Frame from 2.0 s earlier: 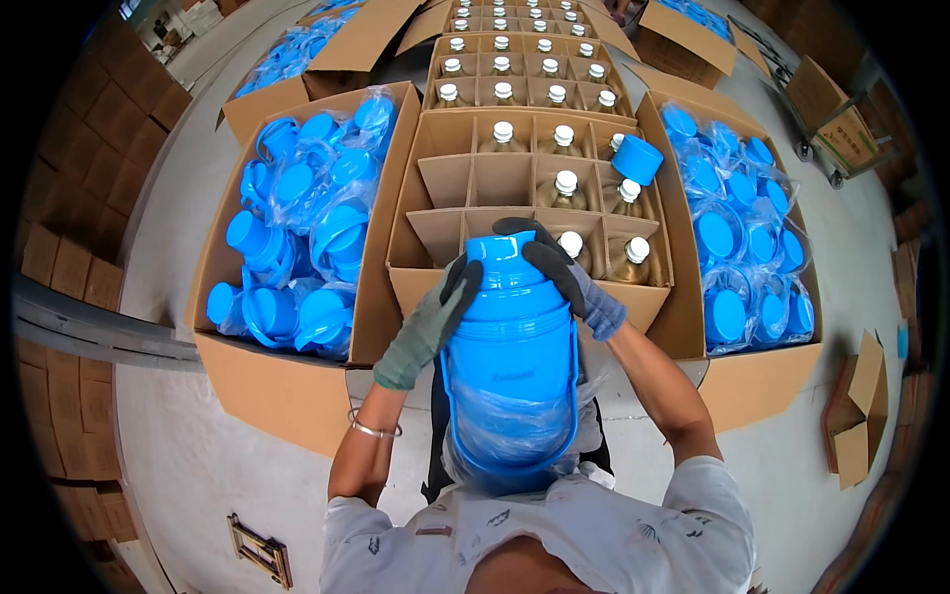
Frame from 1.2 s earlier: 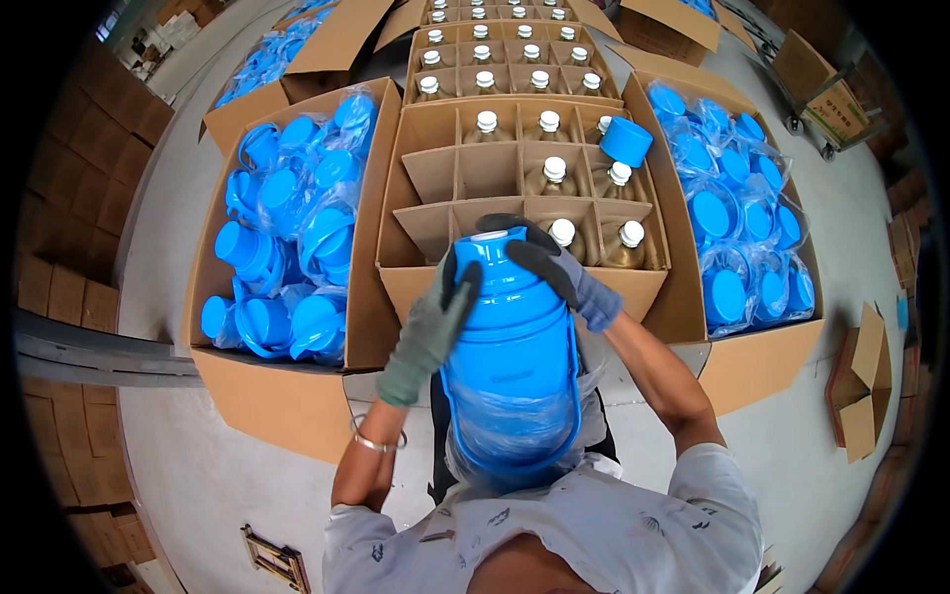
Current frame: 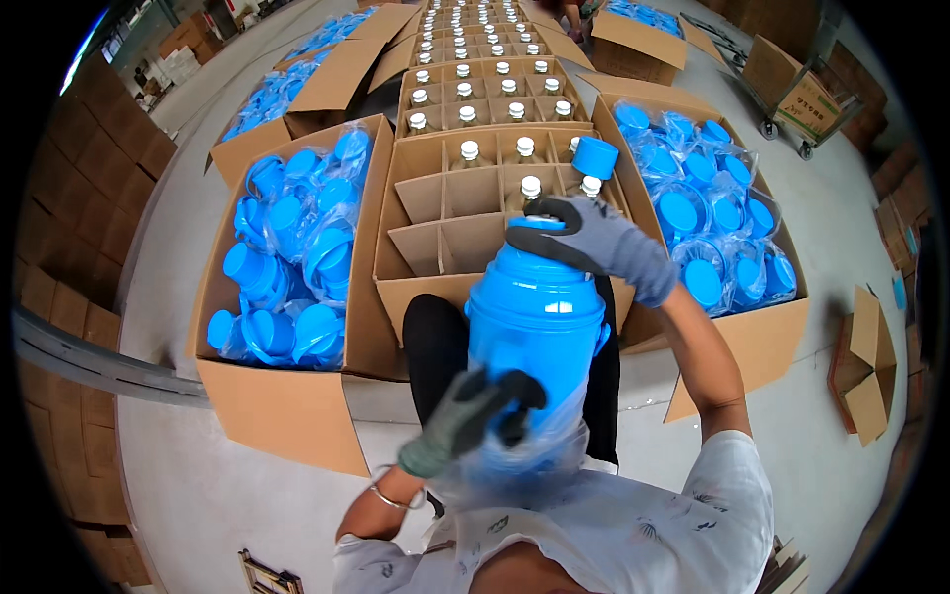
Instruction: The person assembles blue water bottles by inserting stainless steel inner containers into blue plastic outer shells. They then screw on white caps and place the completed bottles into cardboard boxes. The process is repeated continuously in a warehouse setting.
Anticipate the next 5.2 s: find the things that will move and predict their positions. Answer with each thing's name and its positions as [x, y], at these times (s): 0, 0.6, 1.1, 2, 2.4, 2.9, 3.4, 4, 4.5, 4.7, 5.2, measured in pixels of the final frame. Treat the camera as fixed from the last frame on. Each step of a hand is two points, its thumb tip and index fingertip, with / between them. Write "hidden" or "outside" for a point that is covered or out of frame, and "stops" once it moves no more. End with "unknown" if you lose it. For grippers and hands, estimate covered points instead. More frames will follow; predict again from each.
blue thermos with white stopper: [531, 349] [553, 343] [562, 344] [568, 362] [558, 358] [556, 364] [491, 358] [483, 350] [501, 343] [504, 345] [511, 358]
left hand: [513, 399]/[523, 370] [558, 387]/[563, 364] [541, 394]/[549, 360] [531, 413]/[533, 364] [540, 454]/[533, 367] [534, 418]/[564, 364] [475, 367]/[512, 323] [422, 320]/[428, 311] [417, 338]/[415, 328] [408, 344]/[401, 326] [427, 363]/[405, 333]
right hand: [521, 241]/[523, 211] [554, 234]/[545, 215] [566, 248]/[560, 217] [571, 251]/[554, 233] [559, 269]/[535, 240] [541, 277]/[514, 247] [532, 240]/[527, 183] [567, 322]/[530, 326] [579, 274]/[570, 268] [599, 286]/[592, 268] [621, 306]/[618, 272]

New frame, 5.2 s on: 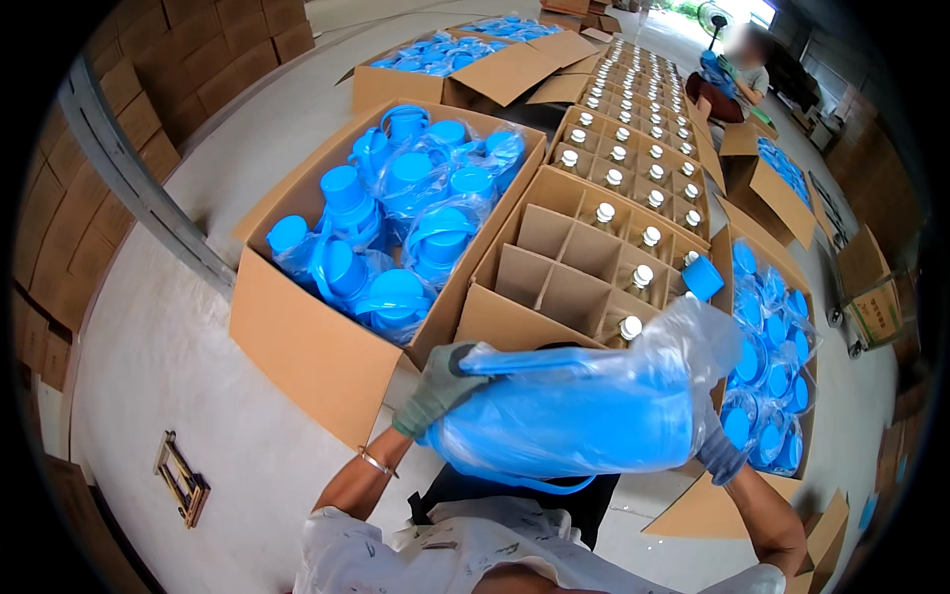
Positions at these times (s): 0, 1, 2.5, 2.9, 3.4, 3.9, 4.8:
blue thermos with white stopper: [557, 416] [283, 285] [385, 238] stops
blue thermos shell in plastic wrap: [438, 252] [438, 252] [438, 253] [449, 163] [540, 446] [578, 406] [557, 411]
blue cup cap: [442, 235] [442, 235] [442, 247] [541, 31] [588, 309] [597, 258] [383, 205]
blue thermos shoulder piece: hidden hidden hidden [507, 88] [579, 366] [590, 316] [571, 315]
left hand: [488, 385]/[479, 347] [302, 336]/[307, 327] [347, 243]/[362, 236] [365, 203]/[370, 175] [551, 275]/[561, 252] [465, 279]/[482, 277] [429, 217]/[415, 201]
right hand: [670, 415]/[680, 384] [357, 232]/[355, 208] [448, 240]/[441, 214] [561, 1]/outside [632, 277]/[616, 250] [649, 407]/[621, 345] [620, 286]/[606, 266]

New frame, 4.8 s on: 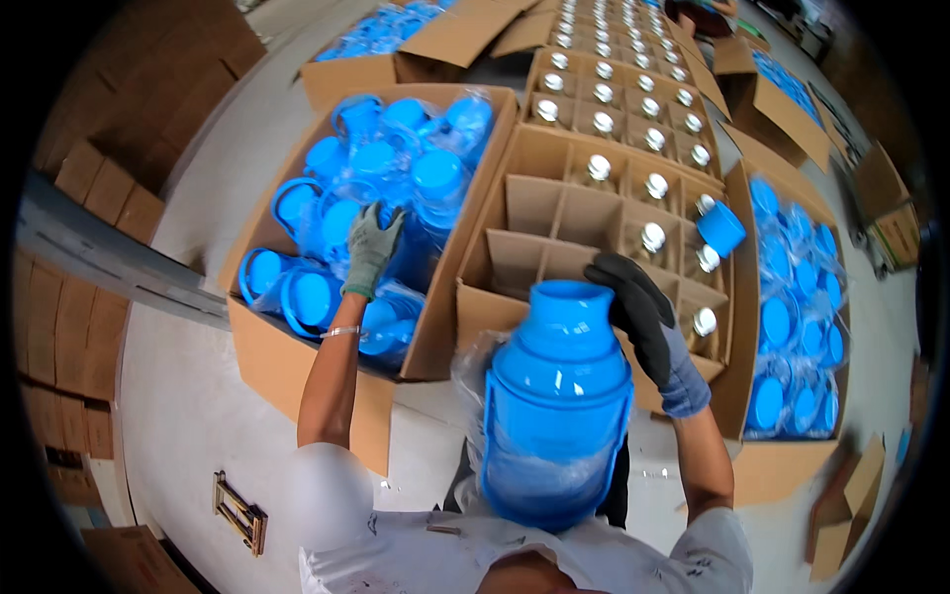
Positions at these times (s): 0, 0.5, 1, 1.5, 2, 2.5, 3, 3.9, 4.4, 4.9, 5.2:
blue thermos shell in plastic wrap: [554, 453] [552, 460] [552, 466] [561, 466] [560, 459] [567, 449] [554, 449] [554, 449] [553, 445] [553, 444] [534, 409]
blue thermos shoulder piece: [564, 339] [570, 340] [579, 351] [585, 345] [583, 346] [584, 330] [575, 330] [575, 330] [567, 324] [575, 315] [503, 273]
left hand: [401, 221]/[384, 205] [565, 273]/[583, 276] [547, 334]/[555, 288] [519, 332]/[529, 294] [550, 350]/[537, 292] [562, 393]/[544, 321] [444, 271]/[473, 254] [502, 323]/[509, 276] [540, 369]/[520, 291] [561, 346]/[529, 263] [476, 295]/[470, 272]
right hand: [622, 294]/[605, 264] [432, 554]/[393, 530] [585, 320]/[585, 276] [625, 353]/[641, 299] [595, 342]/[595, 283] [604, 303]/[577, 273] [613, 345]/[636, 268] [607, 319]/[619, 261] [576, 293]/[567, 255] [583, 288]/[563, 251] [545, 198]/[532, 208]

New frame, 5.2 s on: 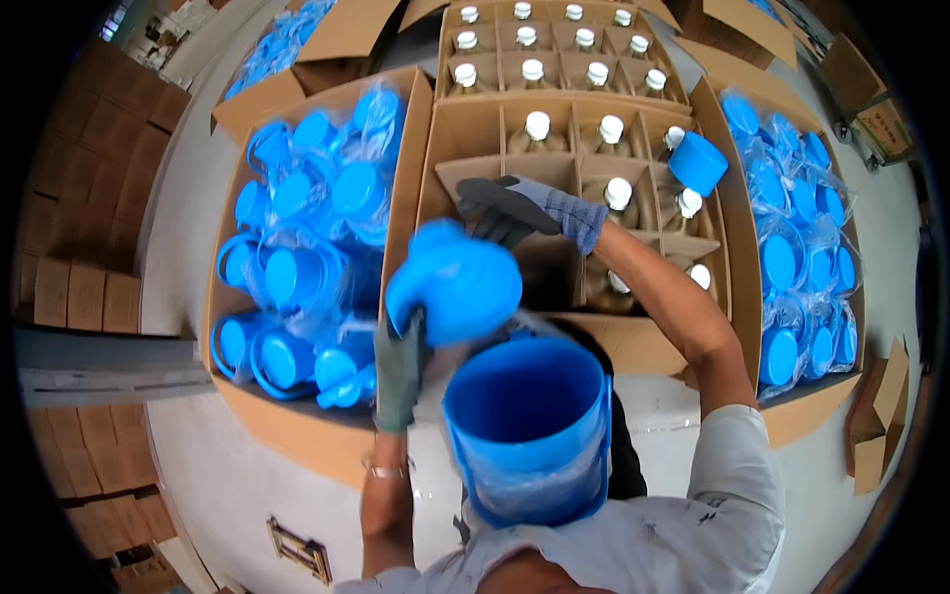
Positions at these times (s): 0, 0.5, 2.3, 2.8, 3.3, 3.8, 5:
blue thermos shell in plastic wrap: [527, 431] [527, 431] [541, 469] [544, 481] [546, 466] [547, 482] [595, 489]
blue thermos shoulder piece: [454, 285] [341, 304] [532, 350] [538, 381] [540, 368] [545, 389] [645, 413]
silver liner with white stopper: [536, 138] [534, 138] [537, 410] hidden hidden hidden hidden
left hand: [427, 323]/[415, 298] [356, 328]/[357, 313] [472, 369]/[477, 327] [521, 423]/[468, 352] [460, 366]/[468, 326] [496, 388]/[478, 338] [606, 520]/[615, 480]
right hand: [479, 187]/[471, 197] [530, 144]/[536, 115] [533, 366]/[535, 290] [563, 364]/[527, 305] [539, 373]/[538, 288] [559, 394]/[547, 333] [666, 391]/[658, 330]

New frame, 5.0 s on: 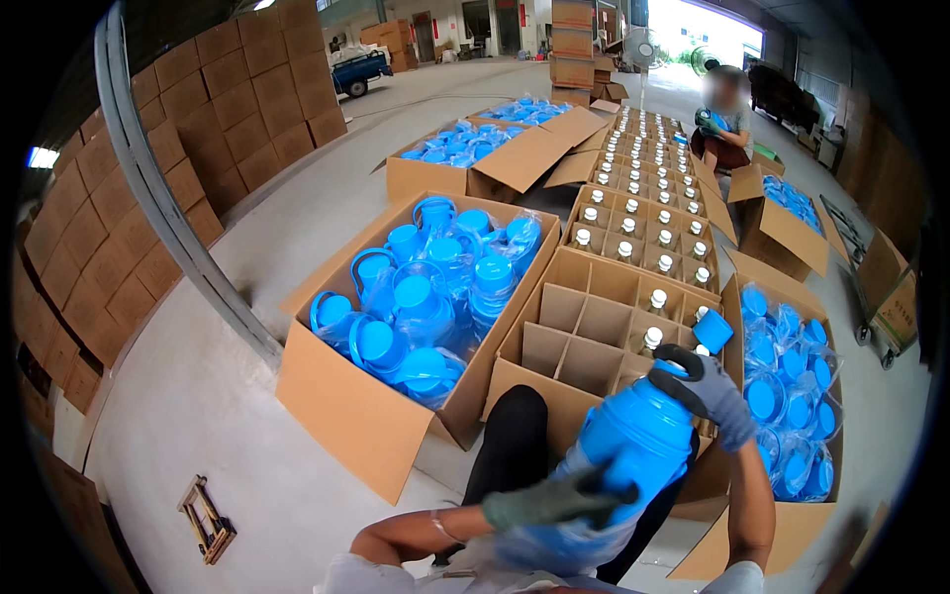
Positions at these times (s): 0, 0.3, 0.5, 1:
left hand: [613, 486]/[618, 477] [646, 503]/[653, 467] [596, 462]/[603, 459] [635, 505]/[639, 450]

